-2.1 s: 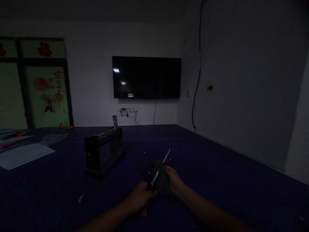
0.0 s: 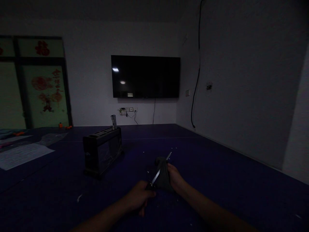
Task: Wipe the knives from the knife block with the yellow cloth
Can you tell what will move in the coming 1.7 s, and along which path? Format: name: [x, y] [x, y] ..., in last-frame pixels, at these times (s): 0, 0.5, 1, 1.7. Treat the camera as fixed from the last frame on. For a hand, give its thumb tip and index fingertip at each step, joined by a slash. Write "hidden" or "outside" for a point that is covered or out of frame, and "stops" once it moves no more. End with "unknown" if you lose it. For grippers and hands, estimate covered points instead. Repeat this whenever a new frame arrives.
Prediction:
right hand: [162, 165]/[161, 166] [165, 162]/[165, 163] stops

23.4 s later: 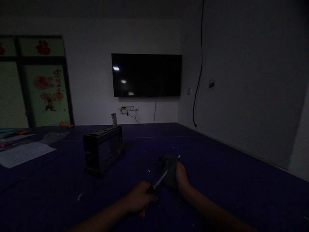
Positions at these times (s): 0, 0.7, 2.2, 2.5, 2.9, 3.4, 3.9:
dark gray cloth: [170, 171] [169, 171] [174, 171] [171, 171] [166, 173] [162, 176] [160, 179]

